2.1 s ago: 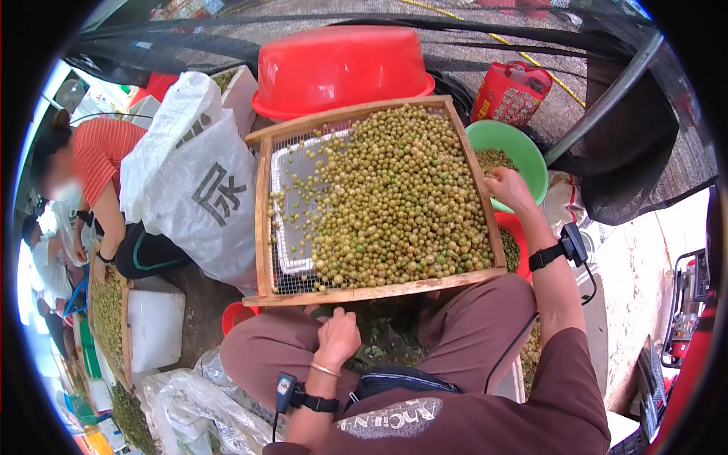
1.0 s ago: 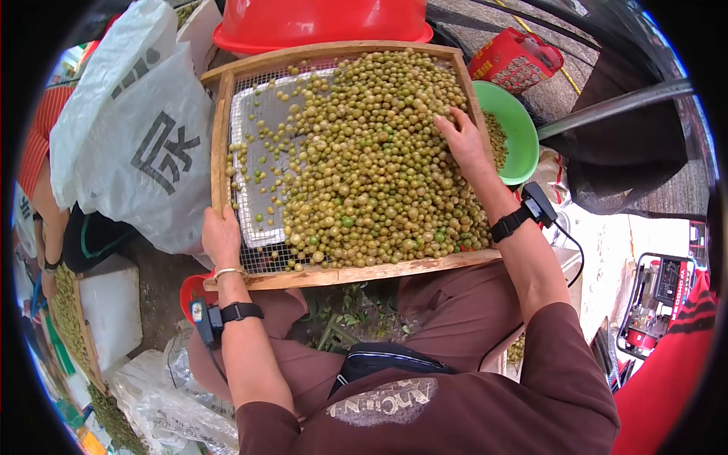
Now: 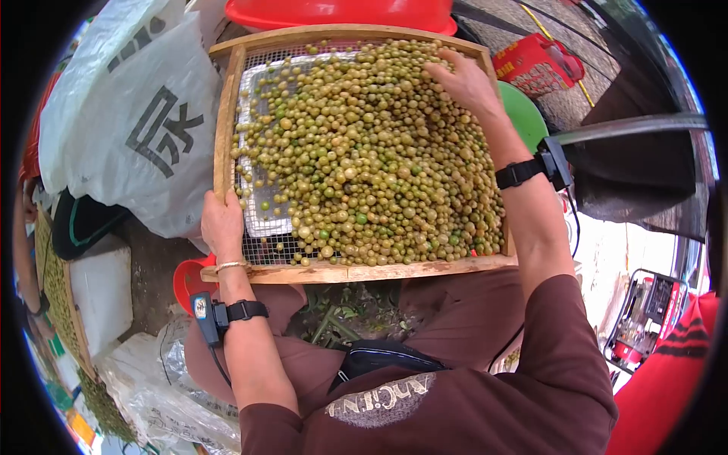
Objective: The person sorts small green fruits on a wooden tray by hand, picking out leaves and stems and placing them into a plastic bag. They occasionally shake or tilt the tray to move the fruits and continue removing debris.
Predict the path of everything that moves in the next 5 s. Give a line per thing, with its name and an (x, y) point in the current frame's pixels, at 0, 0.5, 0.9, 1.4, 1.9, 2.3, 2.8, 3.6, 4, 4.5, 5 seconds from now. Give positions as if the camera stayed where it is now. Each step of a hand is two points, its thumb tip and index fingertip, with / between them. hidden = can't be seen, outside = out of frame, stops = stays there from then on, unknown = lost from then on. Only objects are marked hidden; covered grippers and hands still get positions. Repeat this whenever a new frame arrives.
pile of small green fruits: (381, 154) (368, 154) (366, 150) (374, 146) (365, 142) stops
small green leafy sprig: hidden hidden hidden hidden (305, 70) (305, 70) (273, 75) hidden hidden hidden (303, 75)
right hand: (426, 68)/(442, 55) (383, 74)/(416, 70) (322, 68)/(354, 54) (442, 178)/(473, 169) (336, 68)/(338, 60) (353, 60)/(353, 58) (290, 76)/(296, 75) (336, 36)/(339, 44) (340, 54)/(334, 55) (307, 44)/(300, 40) (328, 77)/(327, 73)

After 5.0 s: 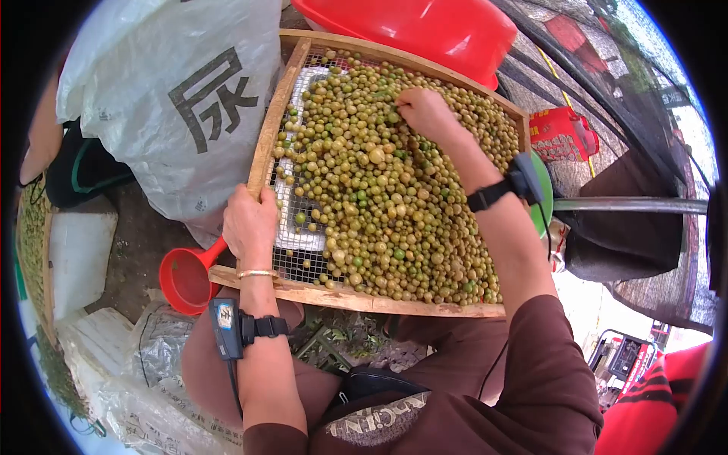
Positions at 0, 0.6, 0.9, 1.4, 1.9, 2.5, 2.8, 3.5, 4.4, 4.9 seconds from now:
pile of small green fruits: (394, 180) (394, 180) (394, 180) (394, 180) (394, 180) (394, 180) (394, 180) (394, 180) (424, 187) (410, 184)
small green leafy sprig: (383, 97) (386, 194) (387, 294) (383, 303) hidden hidden hidden hidden hidden hidden
small fruit with green leaf: hidden hidden hidden hidden (363, 269) (358, 268) (344, 280) hidden hidden hidden
left hand: (265, 189)/(250, 200) (339, 193)/(338, 190) (365, 263)/(373, 254) (369, 277)/(372, 271) (356, 262)/(348, 256) (353, 261)/(354, 254) (347, 287)/(354, 276) (358, 320)/(361, 313) (365, 324)/(366, 306) (388, 327)/(376, 323)
right hand: (398, 106)/(397, 101) (383, 218)/(370, 214) (395, 277)/(381, 286) (378, 289)/(372, 287) (375, 342)/(381, 322) (377, 293)/(375, 275) (411, 244)/(402, 239) (428, 369)/(425, 367) (432, 165)/(454, 185) (490, 202)/(504, 196)

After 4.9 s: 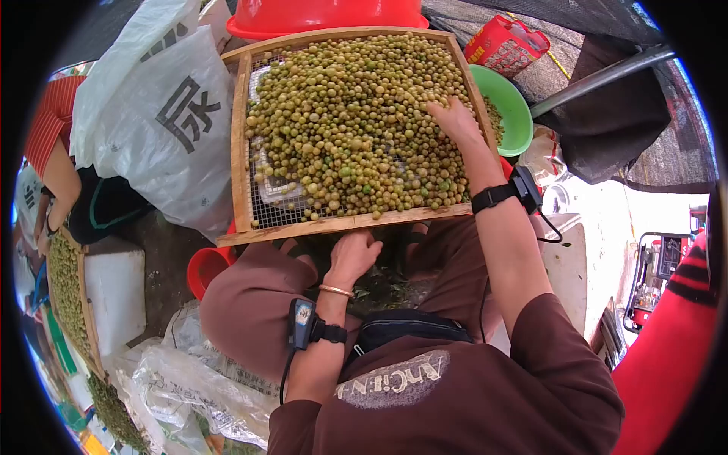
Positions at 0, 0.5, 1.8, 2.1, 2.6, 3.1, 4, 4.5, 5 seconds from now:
olive-green leaf: hidden hidden hidden (393, 113) (409, 135) (394, 200) hidden hidden hidden
left hand: (380, 244)/(371, 247) (392, 212)/(394, 209) (310, 118)/(306, 116) (362, 119)/(358, 116) (351, 121)/(344, 122) (315, 133)/(316, 134) (386, 201)/(381, 202) (366, 264)/(364, 259) (356, 250)/(356, 237)
right hand: (426, 103)/(446, 99) (368, 71)/(380, 67) (378, 115)/(382, 115) (404, 117)/(408, 123) (424, 140)/(420, 150) (408, 270)/(418, 253) (435, 129)/(438, 130) (430, 131)/(433, 131) (437, 132)/(440, 132)

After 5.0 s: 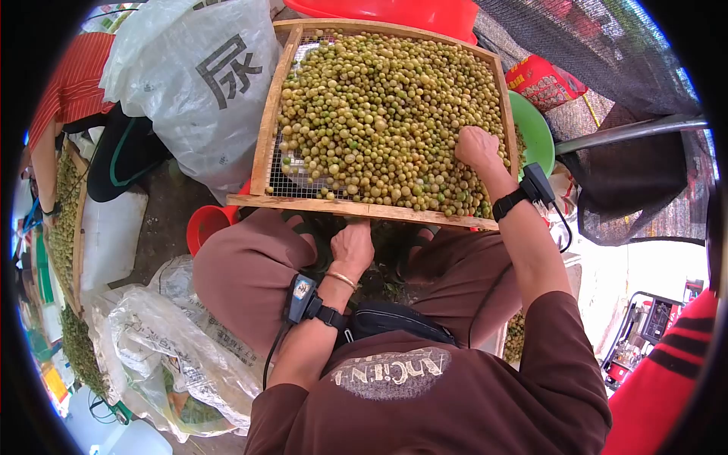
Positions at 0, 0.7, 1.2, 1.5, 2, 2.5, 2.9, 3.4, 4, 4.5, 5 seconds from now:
pile of small green fruits: (391, 118) (391, 118) (391, 118) (391, 118) (391, 118) (391, 118) (391, 118) (391, 118) (401, 116) (408, 118) (408, 118)
narrow green leaf: hidden (366, 136) (399, 179) hidden hidden hidden hidden hidden hidden hidden hidden
left hand: (362, 240)/(364, 227) (363, 236)/(367, 224) (362, 229)/(365, 220) (348, 221)/(346, 221) (362, 223)/(358, 225) (381, 233)/(379, 222) (394, 246)/(390, 242) (384, 214)/(389, 202) (363, 129)/(368, 113) (378, 164)/(381, 159) (413, 186)/(414, 182)
right hand: (464, 145)/(467, 146) (372, 143)/(374, 139) (409, 174)/(401, 167) (385, 232)/(380, 231) (335, 150)/(337, 149) (301, 158)/(298, 151) (544, 193)/(539, 185) (413, 224)/(405, 210) (426, 112)/(411, 105) (440, 186)/(441, 180) (446, 180)/(443, 172)

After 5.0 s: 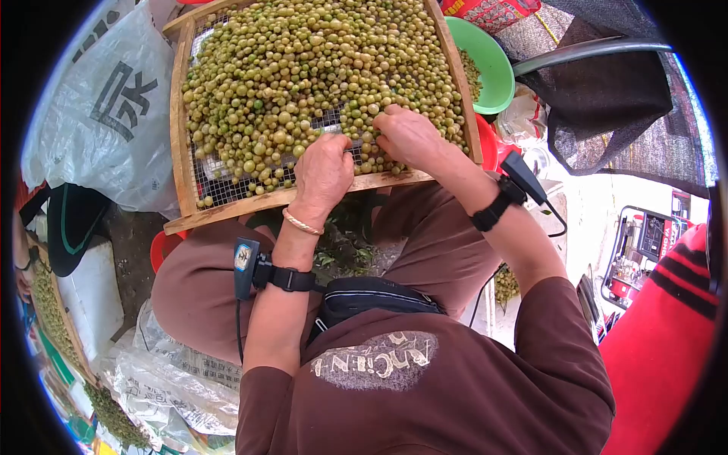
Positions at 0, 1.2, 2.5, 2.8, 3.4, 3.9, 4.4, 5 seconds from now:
left hand: (344, 152)/(345, 147) (318, 151)/(332, 134) (277, 101)/(272, 93) (274, 99)/(269, 90) (330, 144)/(331, 136) (369, 130)/(377, 128) (372, 136)/(379, 135) (397, 131)/(399, 127)
right hand: (384, 134)/(378, 126) (383, 101)/(389, 102) (431, 85)/(432, 75) (446, 119)/(440, 119) (437, 136)/(436, 134) (443, 107)/(439, 105) (434, 130)/(433, 127) (438, 136)/(437, 132)

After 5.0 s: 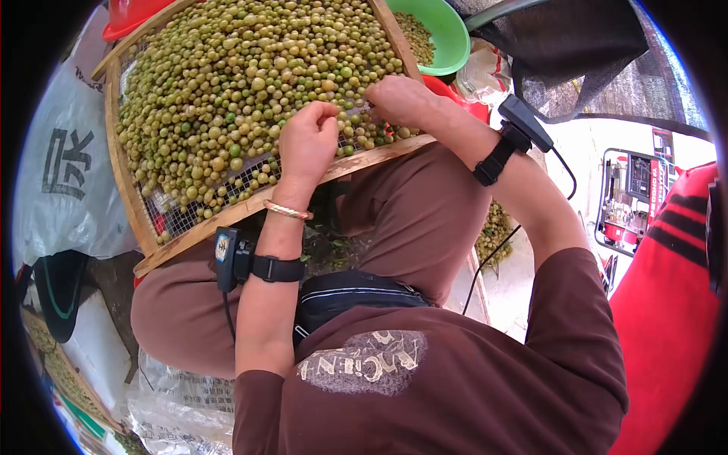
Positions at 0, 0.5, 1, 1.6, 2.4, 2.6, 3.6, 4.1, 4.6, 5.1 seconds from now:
left hand: (331, 117)/(334, 112) (358, 124)/(350, 126) (363, 123)/(355, 123) (360, 116)/(354, 116) (299, 135)/(302, 128) (294, 146)/(296, 135) (276, 180)/(275, 165) (280, 186)/(280, 171) (290, 181)/(290, 161) (286, 174)/(289, 158)
right hand: (384, 110)/(382, 107) (388, 101)/(389, 96) (382, 111)/(382, 109) (380, 108)/(378, 105) (371, 116)/(364, 112) (367, 118)/(362, 110) (371, 134)/(372, 126) (373, 126)/(376, 124) (377, 130)/(377, 124) (378, 114)/(377, 113)

